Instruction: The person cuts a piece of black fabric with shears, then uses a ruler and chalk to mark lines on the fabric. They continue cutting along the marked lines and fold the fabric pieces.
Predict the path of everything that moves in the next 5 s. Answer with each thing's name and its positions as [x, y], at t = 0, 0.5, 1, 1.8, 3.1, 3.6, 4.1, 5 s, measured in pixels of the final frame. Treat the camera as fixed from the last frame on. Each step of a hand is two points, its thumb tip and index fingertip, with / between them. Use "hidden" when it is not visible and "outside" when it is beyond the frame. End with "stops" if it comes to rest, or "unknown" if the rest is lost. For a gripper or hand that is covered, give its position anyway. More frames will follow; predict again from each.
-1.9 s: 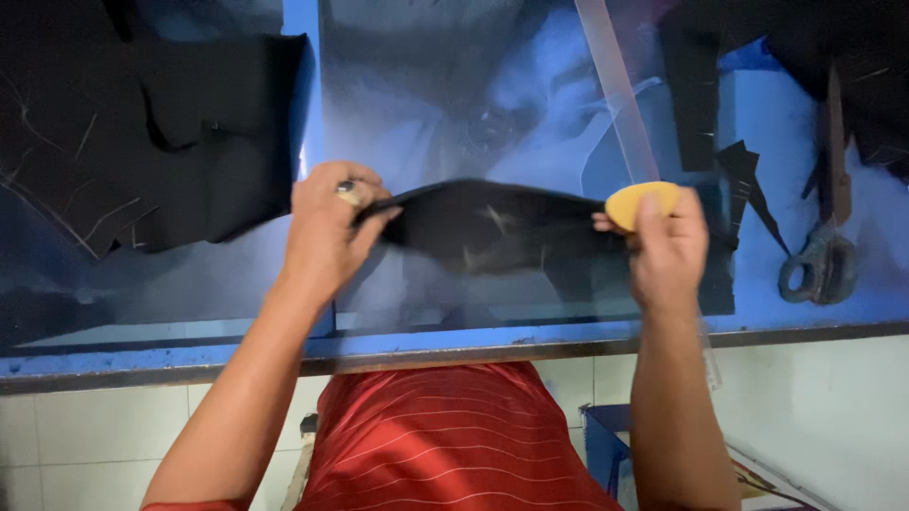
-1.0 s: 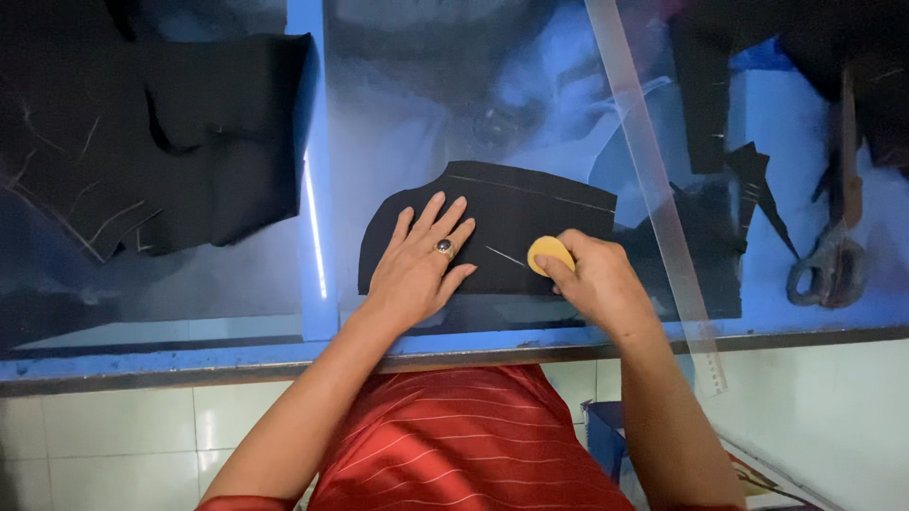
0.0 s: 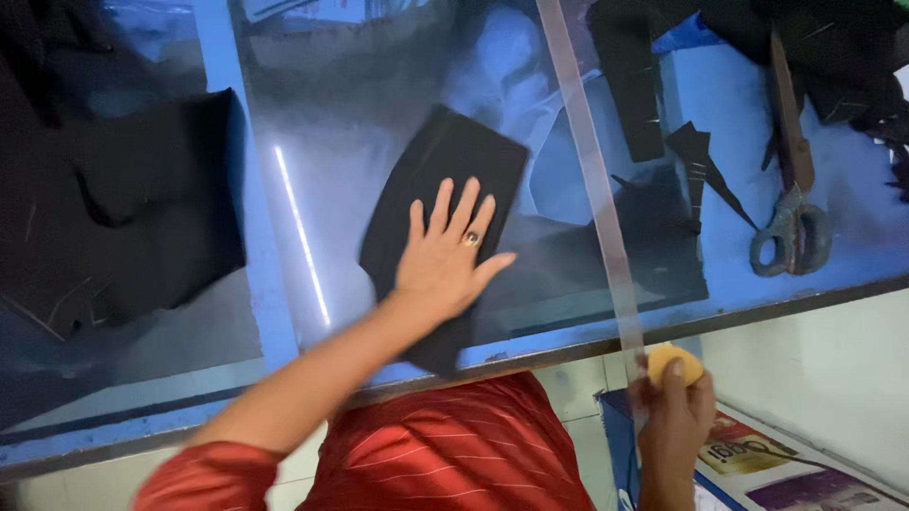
small black fabric piece with chalk X: [443, 227] [514, 216] [514, 216] [514, 216] [514, 216] [514, 216] [520, 223] [454, 258]
yellow tailor's chalk: [673, 366] [509, 300] [485, 107] [467, 118] [487, 269] [558, 314] [669, 226] [690, 165]
long clear plastic ruler: [594, 170] [457, 151] [446, 157] [440, 171] [450, 234] [466, 177] [599, 56] [540, 120]
left hand: [513, 270]/[495, 209] [466, 191]/[437, 153] [451, 201]/[429, 154] [450, 204]/[428, 139] [459, 260]/[426, 201] [493, 233]/[466, 211] [562, 276]/[545, 214] [397, 259]/[386, 283]
right hand: [679, 366]/[669, 368] [517, 312]/[511, 295] [489, 123]/[502, 100] [476, 134]/[476, 110] [488, 280]/[487, 260] [569, 316]/[561, 318] [663, 228]/[658, 239] [690, 153]/[711, 158]

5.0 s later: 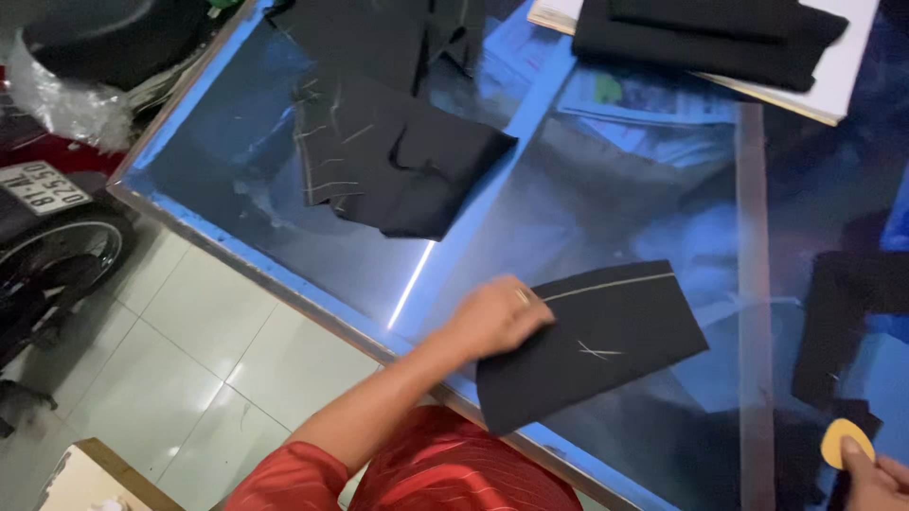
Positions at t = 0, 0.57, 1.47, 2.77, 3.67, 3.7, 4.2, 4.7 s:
small black fabric piece with chalk X: [589, 345] [604, 346] [758, 227] stops
large black trouser panel with chalk grid lines: [391, 156] [417, 164] [555, 305] [465, 278] [459, 159] [452, 174] [455, 232] [439, 249]
left hand: [547, 313]/[523, 324] [353, 116]/[339, 136] [429, 232]/[427, 239] [360, 193]/[351, 192] [222, 122]/[219, 140] [230, 133]/[219, 153] [312, 161]/[276, 146] [344, 174]/[343, 169]
right hand: [852, 436]/[874, 458] [526, 335]/[578, 309] [784, 480]/[731, 419] [563, 366]/[584, 344] [725, 294]/[724, 318] [704, 304]/[703, 317] [649, 385]/[660, 400] [642, 418]/[658, 431]

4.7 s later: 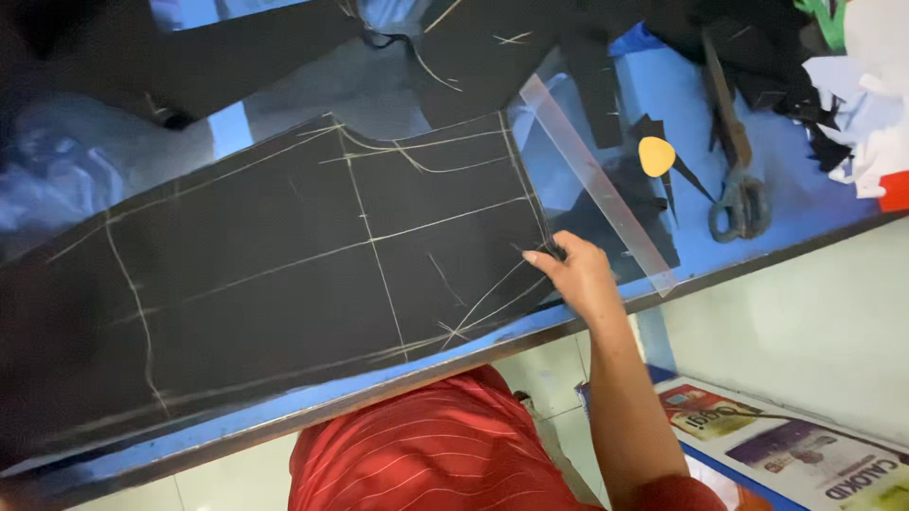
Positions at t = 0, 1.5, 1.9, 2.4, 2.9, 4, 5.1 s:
yellow tailor's chalk: [656, 156] [493, 209] [538, 210] [511, 225] [502, 219] [527, 209] [458, 263]
large black trouser panel with chalk grid lines: [256, 277] [234, 297] [229, 315] [230, 310] [206, 323] [203, 326] [192, 317]
left hand: [47, 304]/[38, 299] [175, 332]/[89, 303] [86, 338]/[82, 343] outside outside outside [7, 318]/outside
right hand: [534, 262]/[549, 260] [495, 204]/[496, 201] [538, 204]/[542, 200] [511, 218]/[513, 215] [500, 213]/[504, 209] [527, 203]/[533, 206] [454, 277]/[456, 265]

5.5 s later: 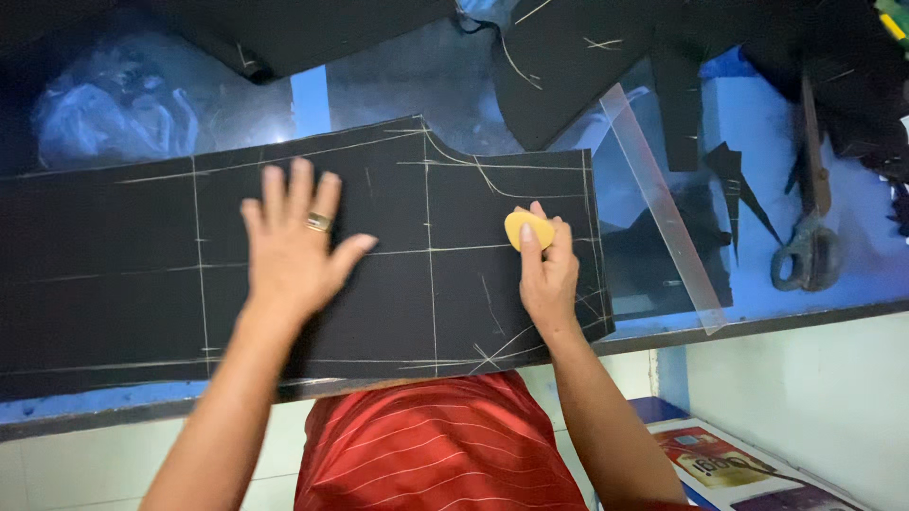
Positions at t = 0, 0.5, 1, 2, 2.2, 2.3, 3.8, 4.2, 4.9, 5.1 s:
yellow tailor's chalk: [528, 230] [537, 225] [487, 257] [494, 269] stops
left hand: [367, 248]/[328, 184] [409, 254]/[374, 191] stops
right hand: [529, 234]/[528, 234] [533, 224]/[532, 225] [476, 268]/[482, 267] [484, 276]/[489, 279] stops

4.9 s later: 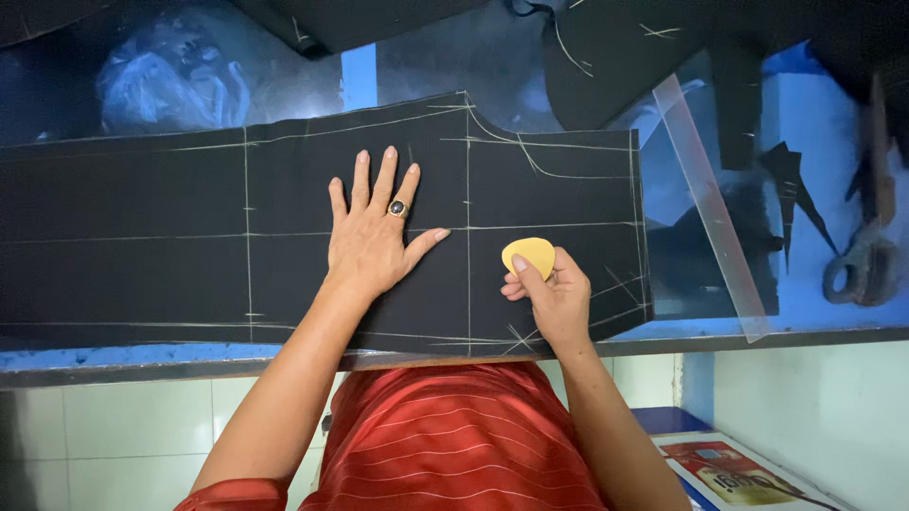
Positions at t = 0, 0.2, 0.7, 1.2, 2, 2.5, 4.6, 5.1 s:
yellow tailor's chalk: [528, 258] [529, 258] [529, 258] [529, 259] [543, 225] [608, 236] [780, 247] [780, 247]
large black trouser panel with chalk grid lines: [284, 234] [284, 234] [284, 234] [284, 234] [284, 234] [284, 234] hidden [413, 241]
left hand: [449, 238]/[418, 173] [449, 238]/[418, 173] [448, 239]/[418, 173] [449, 238]/[418, 173] [493, 271]/[479, 213] [395, 246]/[367, 189] unknown
right hand: [516, 266]/[521, 271] [516, 265]/[521, 270] [517, 264]/[524, 269] [517, 264]/[524, 268] [530, 233]/[536, 239] [597, 239]/[596, 245] [473, 244]/[480, 210] [592, 230]/[545, 226]

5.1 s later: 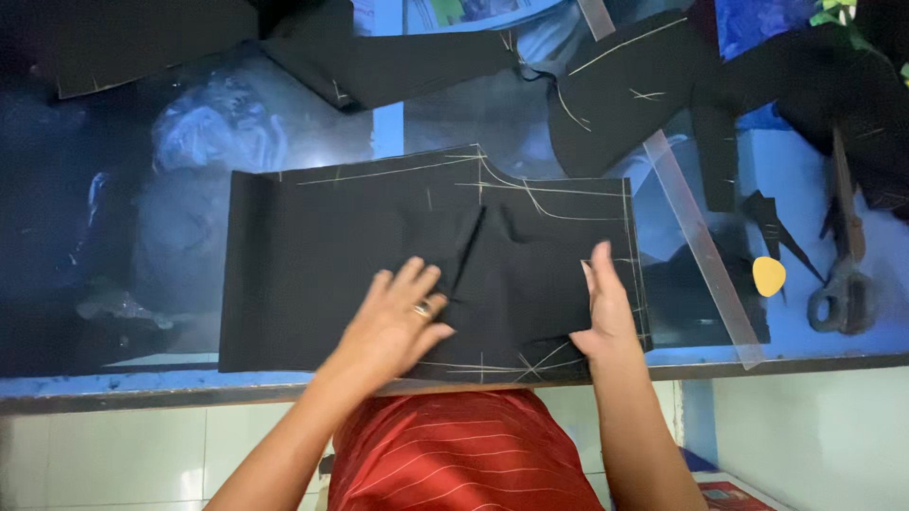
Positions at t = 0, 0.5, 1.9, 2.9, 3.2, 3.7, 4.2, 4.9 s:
small black fabric piece with chalk X: [628, 88] [628, 88] [628, 88] [628, 88] [628, 88] [628, 88] [624, 95] [785, 201]
large black trouser panel with chalk grid lines: [433, 270] [436, 273] [474, 270] [450, 263] [453, 262] [438, 247] [439, 232] [454, 236]
left hand: [448, 336]/[441, 306] [302, 268]/[273, 238] [291, 279]/[281, 279] [449, 284]/[438, 260] [407, 270]/[391, 262] [433, 248]/[420, 242] [445, 222]/[439, 207] [487, 290]/[486, 276]
right hand: [600, 258]/[556, 255] [610, 275]/[626, 246] [630, 280]/[639, 273] [499, 263]/[499, 272] [487, 274]/[493, 266] [444, 286]/[440, 270] [611, 152]/[632, 167] [883, 193]/[884, 206]

